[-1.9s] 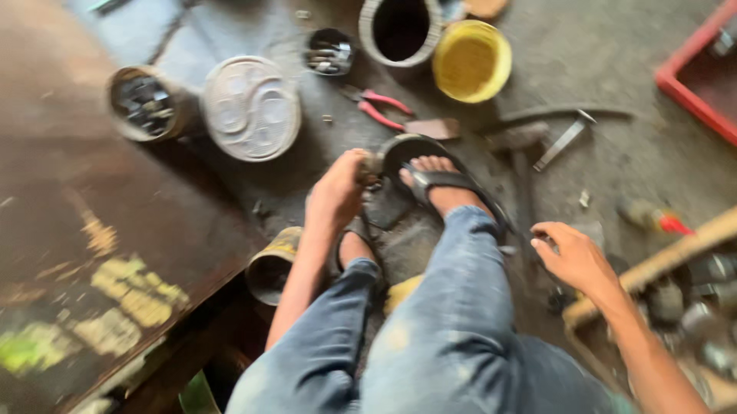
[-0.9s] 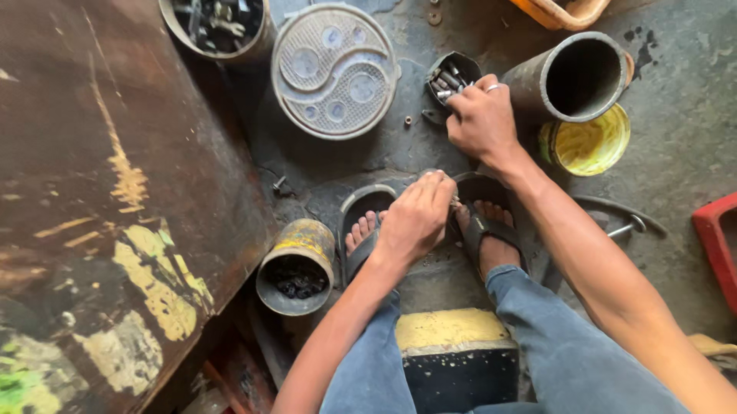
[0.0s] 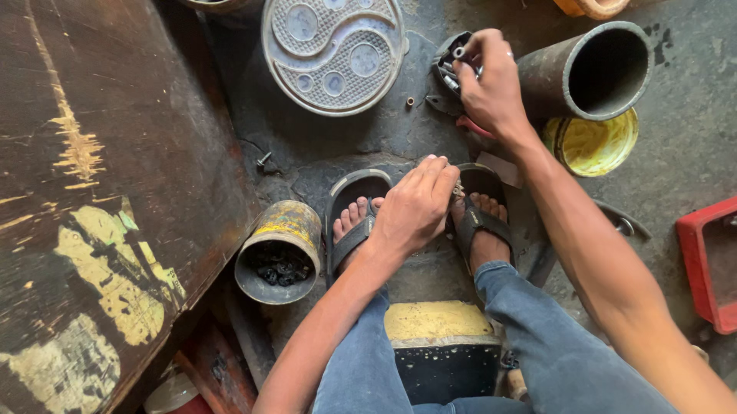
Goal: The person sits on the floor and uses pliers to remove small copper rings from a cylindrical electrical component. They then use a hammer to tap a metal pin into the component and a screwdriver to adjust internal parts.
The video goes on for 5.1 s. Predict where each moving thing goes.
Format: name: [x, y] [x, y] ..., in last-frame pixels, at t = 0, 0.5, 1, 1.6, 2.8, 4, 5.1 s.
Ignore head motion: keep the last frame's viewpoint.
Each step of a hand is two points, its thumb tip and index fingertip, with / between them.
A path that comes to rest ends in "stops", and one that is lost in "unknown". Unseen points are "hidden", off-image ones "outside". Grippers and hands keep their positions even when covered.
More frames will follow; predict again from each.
cylindrical motor armature with gear: [455, 190] [436, 177] [447, 181] [458, 178] [464, 185] [438, 189] [448, 221]
small hollow metal tube punch: [459, 54] [484, 175] [464, 183] [469, 182] [475, 191] outside outside
left hand: [440, 191]/[449, 167] [451, 186]/[439, 159] [447, 192]/[448, 161] [455, 191]/[452, 159] [465, 199]/[468, 168] [408, 207]/[416, 197] [466, 226]/[451, 207]
right hand: [452, 60]/[465, 44] [479, 185]/[486, 163] [463, 194]/[467, 171] [474, 187]/[474, 175] [472, 202]/[473, 177] outside outside

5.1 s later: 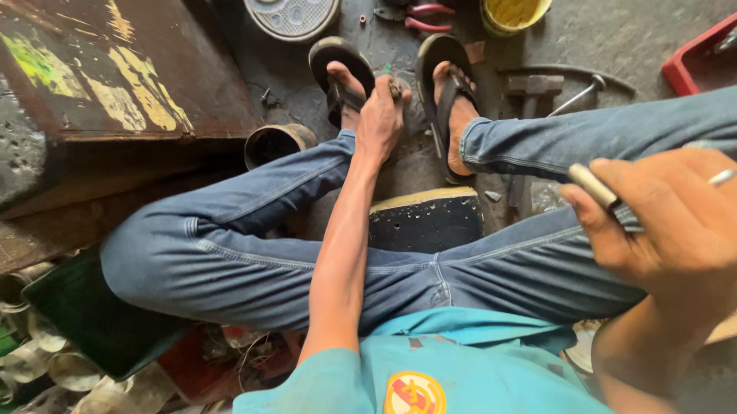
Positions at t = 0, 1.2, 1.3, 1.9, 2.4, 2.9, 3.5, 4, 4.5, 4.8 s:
cylindrical motor armature with gear: [394, 89] hidden hidden hidden [418, 145] [396, 133] [400, 137] [400, 130] [405, 128] [405, 127]
small hollow metal tube punch: [594, 186] [635, 229] [656, 280] [468, 150] [443, 157] [427, 145] [420, 149] [422, 149] stops
left hand: [409, 89]/[393, 76] [431, 140]/[433, 138] [434, 145]/[435, 143] [419, 154]/[421, 143] [417, 164]/[416, 134] [393, 161]/[386, 132] [385, 153]/[382, 134] [430, 153]/[432, 124] [427, 150]/[427, 134] [426, 156]/[428, 139]
right hand: [575, 186]/[604, 169] [596, 225]/[624, 197] [604, 245]/[623, 215] [464, 157]/[463, 138] [440, 163]/[447, 147] [432, 151]/[429, 137] [425, 155]/[420, 141] [438, 158]/[432, 143] [507, 103]/[539, 100] [502, 98]/[532, 101]

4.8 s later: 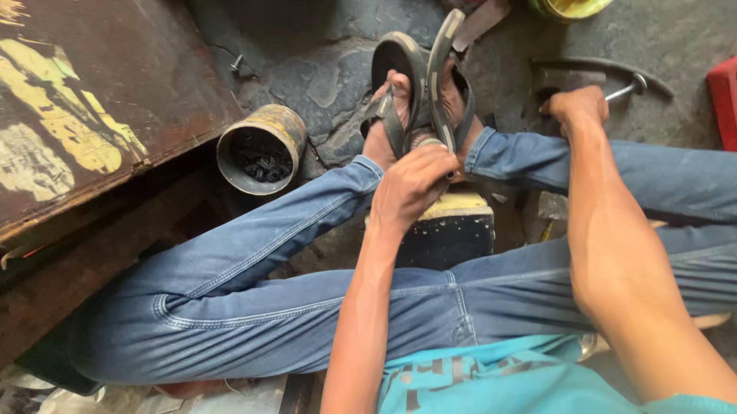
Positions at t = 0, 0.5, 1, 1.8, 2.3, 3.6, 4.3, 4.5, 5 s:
small hollow metal tube punch: [449, 173] [448, 170] [447, 170] [452, 166] [450, 164] [385, 129] [445, 167] stops
heavy steel hammer: [567, 83] [591, 53] [638, 201] [535, 199] [571, 229] [664, 89] [612, 124] [588, 134] [544, 201]
left hand: [447, 178]/[454, 162] [444, 180]/[452, 163] [441, 179]/[451, 160] [447, 174]/[452, 156] [446, 174]/[451, 155] [406, 137]/[397, 116] [439, 177]/[446, 154] [439, 174]/[447, 156] [444, 172]/[447, 157]
right hand: [531, 96]/[563, 101] [568, 56]/[572, 26] [697, 228]/[669, 231] [542, 200]/[549, 176] [563, 222]/[566, 199] [620, 131]/[623, 155] [548, 149]/[573, 114] [539, 156]/[566, 108] [550, 206]/[557, 182]

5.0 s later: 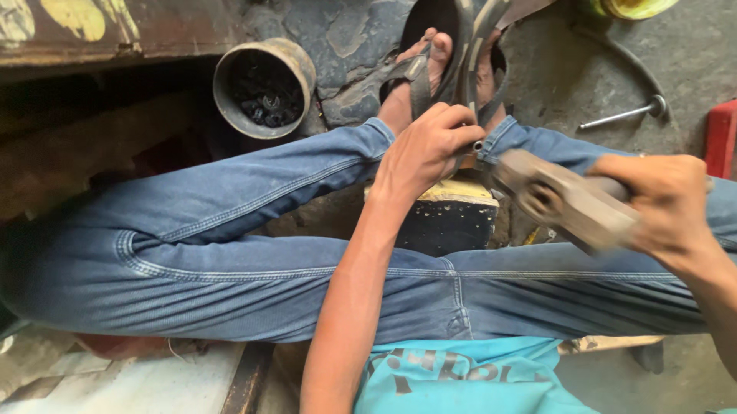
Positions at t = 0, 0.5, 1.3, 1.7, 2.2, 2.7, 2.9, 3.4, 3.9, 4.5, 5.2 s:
small hollow metal tube punch: [477, 145] [474, 136] [473, 125] [470, 145] [476, 136] [474, 135] [479, 135] [477, 135] [473, 132] [471, 134] [443, 95]
heavy steel hammer: [572, 198] [556, 189] [638, 113] [589, 128] [542, 165] [545, 152] [582, 153] [562, 156] [543, 148] [544, 143] [696, 121]
left hand: [470, 151]/[480, 134] [470, 141]/[483, 124] [472, 130]/[482, 108] [467, 140]/[484, 125] [466, 143]/[480, 122] [471, 141]/[476, 125] [470, 139]/[475, 124] [469, 142]/[475, 125] [464, 143]/[475, 122] [462, 139]/[473, 119] [455, 105]/[457, 83]
right hand: [576, 204]/[588, 181] [573, 185]/[588, 167] [610, 146]/[626, 115] [585, 155]/[599, 144] [562, 186]/[571, 157] [572, 169]/[584, 153] [594, 182]/[592, 156] [577, 178]/[575, 162] [572, 164]/[586, 153] [562, 158]/[572, 140] [735, 85]/[680, 134]

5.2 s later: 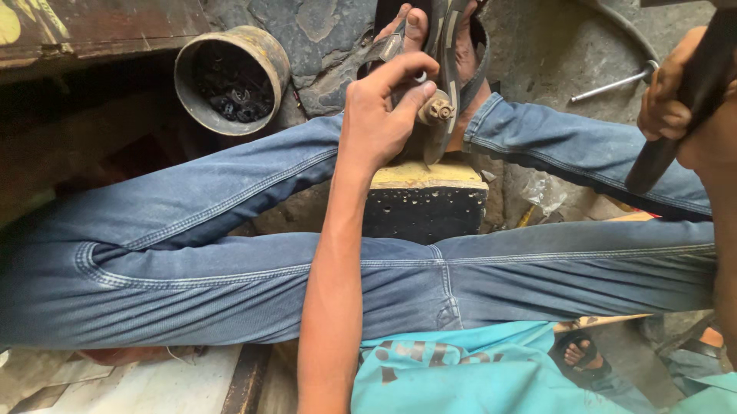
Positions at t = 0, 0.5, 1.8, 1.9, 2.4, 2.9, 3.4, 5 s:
small hollow metal tube punch: [419, 76] [390, 71] [401, 66] [424, 80] [449, 113] [454, 123] hidden [383, 50]
heavy steel hammer: [691, 86] [655, 95] [489, 103] [508, 73] [537, 50] [510, 100] [506, 136] outside
left hand: [433, 86]/[433, 62] [404, 71]/[402, 60] [414, 68]/[412, 40] [432, 85]/[431, 63] [453, 120]/[455, 101] [449, 133]/[455, 110] [445, 136]/[452, 110] [375, 35]/[397, 32]
right hand: [732, 44]/[675, 101] [630, 60]/[628, 95] [499, 135]/[537, 133] [507, 115]/[550, 116] [540, 99]/[583, 108] [522, 134]/[552, 114] [528, 156]/[553, 137] outside

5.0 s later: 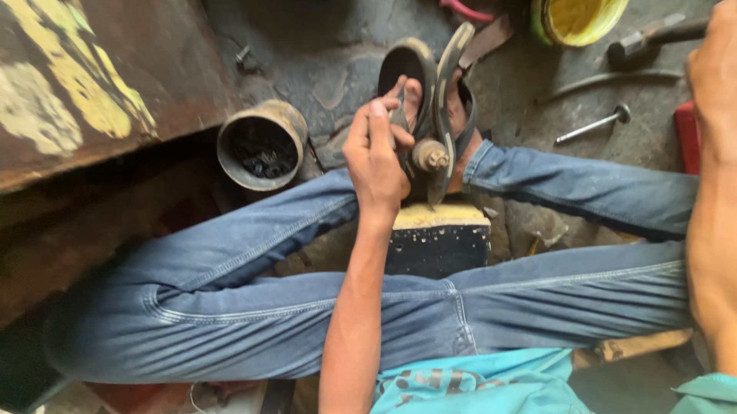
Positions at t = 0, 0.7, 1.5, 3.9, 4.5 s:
small hollow metal tube punch: [387, 115] [478, 163] hidden hidden hidden
heavy steel hammer: [651, 40] [676, 35] stops
left hand: [380, 105]/[398, 101] [477, 137]/[488, 101] [452, 161]/[451, 161] [421, 76]/[420, 82] [448, 136]/[447, 134]
right hand: [695, 24]/[712, 7] [483, 171]/[481, 156] [497, 104]/[489, 75] unknown

